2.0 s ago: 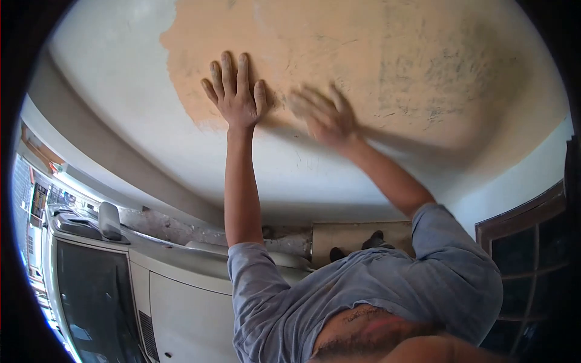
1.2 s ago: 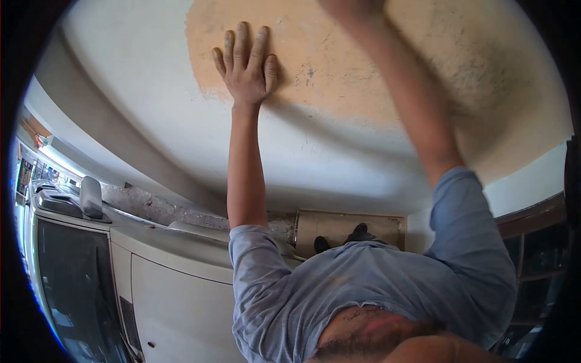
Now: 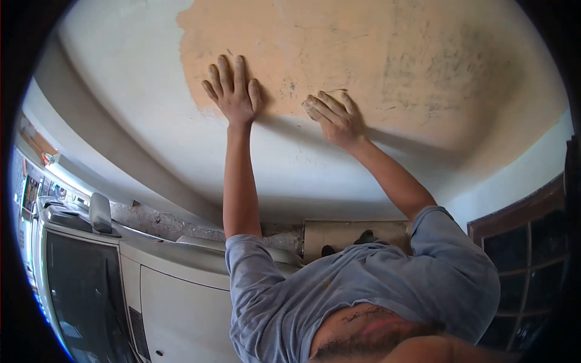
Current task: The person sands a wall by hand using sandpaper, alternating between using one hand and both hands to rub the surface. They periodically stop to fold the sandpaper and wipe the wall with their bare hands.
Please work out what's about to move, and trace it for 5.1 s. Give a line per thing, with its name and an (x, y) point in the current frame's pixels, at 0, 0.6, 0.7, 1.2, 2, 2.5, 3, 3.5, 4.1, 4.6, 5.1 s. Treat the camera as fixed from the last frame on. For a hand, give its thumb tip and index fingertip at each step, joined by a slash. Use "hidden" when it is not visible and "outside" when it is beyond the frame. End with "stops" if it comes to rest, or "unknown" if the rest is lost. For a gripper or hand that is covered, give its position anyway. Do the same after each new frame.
folded piece of sandpaper: (325, 100) (298, 104) (301, 41) (361, 44) (376, 80) (388, 24) hidden hidden (508, 81) hidden hidden
left hand: (249, 78)/(237, 57) (253, 82)/(239, 60) (254, 83)/(239, 61) (284, 74)/(263, 46) (301, 64)/(291, 35) (303, 65)/(288, 35) (302, 68)/(288, 38) (300, 70)/(286, 41) unknown
right hand: (319, 106)/(305, 99) (299, 117)/(288, 108) (302, 56)/(287, 39) (364, 58)/(345, 43) (373, 88)/(363, 73) (393, 40)/(390, 21) (433, 54)/(427, 41) (463, 56)/(457, 45) (502, 82)/(502, 71) (530, 79)/(530, 75) (533, 99)/(539, 91)

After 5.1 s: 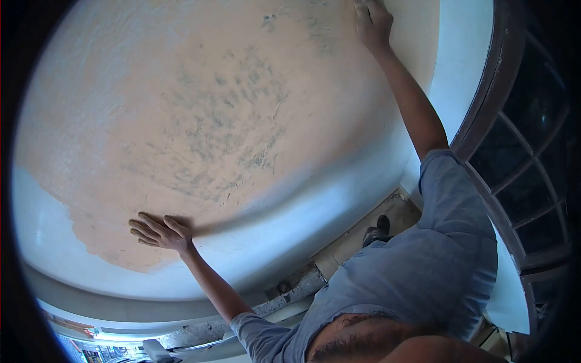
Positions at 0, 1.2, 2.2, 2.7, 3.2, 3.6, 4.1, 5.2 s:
folded piece of sandpaper: hidden hidden hidden hidden (440, 221) (435, 236) (439, 248) (434, 191)
left hand: (166, 217)/(139, 214) (352, 149)/(354, 144) (128, 111)/(93, 134) outside (438, 31)/(441, 15) (417, 109)/(426, 96) (403, 116)/(420, 118) (386, 142)/(384, 133)
right hand: outside (414, 211)/(415, 210) (411, 203)/(413, 202) (408, 193)/(410, 192) (434, 221)/(436, 220) (431, 229)/(432, 229) (432, 237)/(433, 238) (430, 181)/(430, 183)

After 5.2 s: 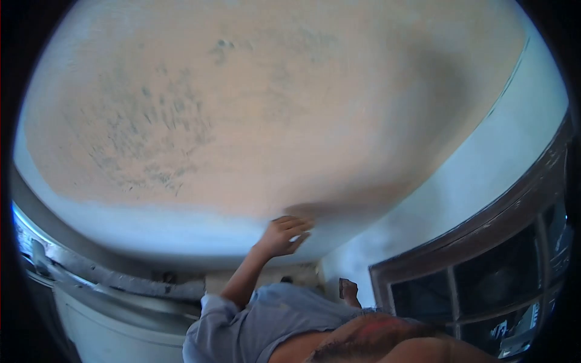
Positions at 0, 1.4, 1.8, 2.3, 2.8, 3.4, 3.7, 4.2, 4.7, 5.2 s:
folded piece of sandpaper: (342, 289) (268, 165) (258, 154) (226, 121) (279, 65) (272, 176) hidden hidden hidden hidden
left hand: (305, 235)/(309, 226) (147, 201)/(125, 182) (154, 195)/(130, 178) (153, 194)/(130, 176) (146, 202)/(134, 182) (153, 198)/(140, 181) (140, 184)/(126, 161) unknown
right hand: (345, 279)/(344, 279) (263, 165)/(264, 142) (242, 161)/(251, 136) (212, 139)/(214, 109) (255, 93)/(268, 61) (268, 163)/(273, 145) (327, 54)/(341, 18) (289, 34)/outside (247, 59)/(245, 21) (203, 110)/(193, 87)

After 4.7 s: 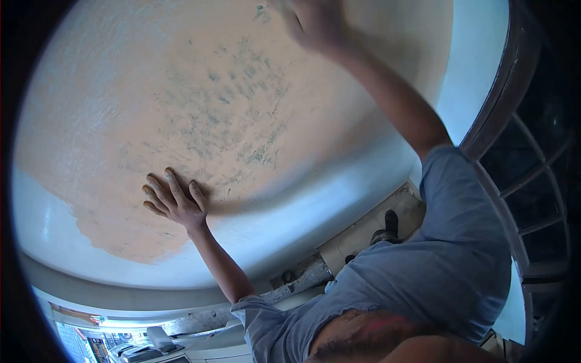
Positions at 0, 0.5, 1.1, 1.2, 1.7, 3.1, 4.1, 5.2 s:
folded piece of sandpaper: hidden hidden hidden hidden hidden (193, 196) (204, 219) (136, 248)
left hand: (191, 181)/(166, 168) (189, 184)/(165, 171) (191, 189)/(166, 174) (186, 190)/(160, 177) (182, 192)/(154, 187) (196, 206)/(184, 199) (194, 218)/(186, 213) (139, 251)/(131, 248)
right hand: (283, 9)/outside (267, 67)/(248, 55) (219, 58)/(192, 43) (220, 81)/(198, 68) (184, 102)/(169, 91) (344, 62)/(344, 35) (336, 67)/(341, 38) (337, 70)/(337, 44)

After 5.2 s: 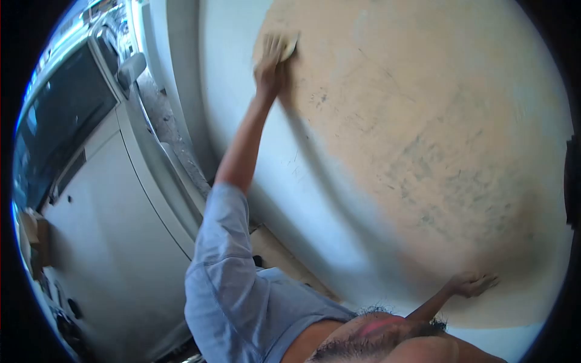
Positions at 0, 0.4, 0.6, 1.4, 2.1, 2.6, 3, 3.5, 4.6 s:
folded piece of sandpaper: (287, 46) (289, 79) outside (382, 108) (400, 149) (384, 157) (350, 178) (341, 164) (288, 79)
left hand: (283, 51)/(286, 38) (286, 75)/(291, 65) outside (367, 111)/(378, 97) (390, 147)/(400, 132) (377, 149)/(386, 138) (351, 166)/(356, 157) (339, 152)/(345, 142) (283, 75)/(290, 64)

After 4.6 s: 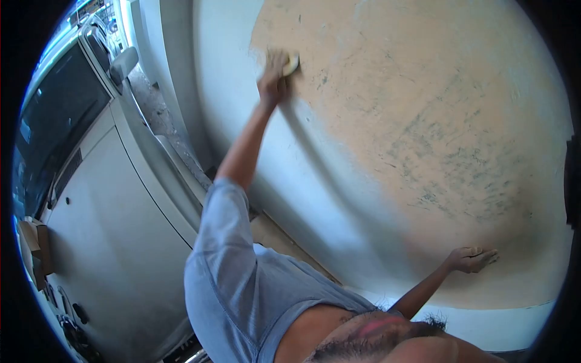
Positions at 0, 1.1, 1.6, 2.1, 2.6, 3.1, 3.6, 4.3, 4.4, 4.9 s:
folded piece of sandpaper: (288, 63) (367, 20) (362, 133) (382, 164) (376, 179) (385, 182) (394, 194) (454, 183) (508, 155) (426, 223)
left hand: (282, 60)/(289, 49) (351, 38)/(357, 23) (358, 128)/(364, 116) (381, 156)/(387, 147) (374, 174)/(383, 164) (381, 171)/(393, 161) (392, 186)/(400, 178) (441, 185)/(456, 172) (484, 164)/(502, 149) (407, 234)/(412, 233)
right hand: (482, 248)/(498, 249) (482, 249)/(498, 249) (481, 247)/(496, 248) (481, 246)/(496, 249) (481, 248)/(496, 250) (481, 247)/(495, 249) (481, 248)/(496, 249) (480, 249)/(496, 250) (481, 248)/(496, 249) (437, 246)/(447, 228)

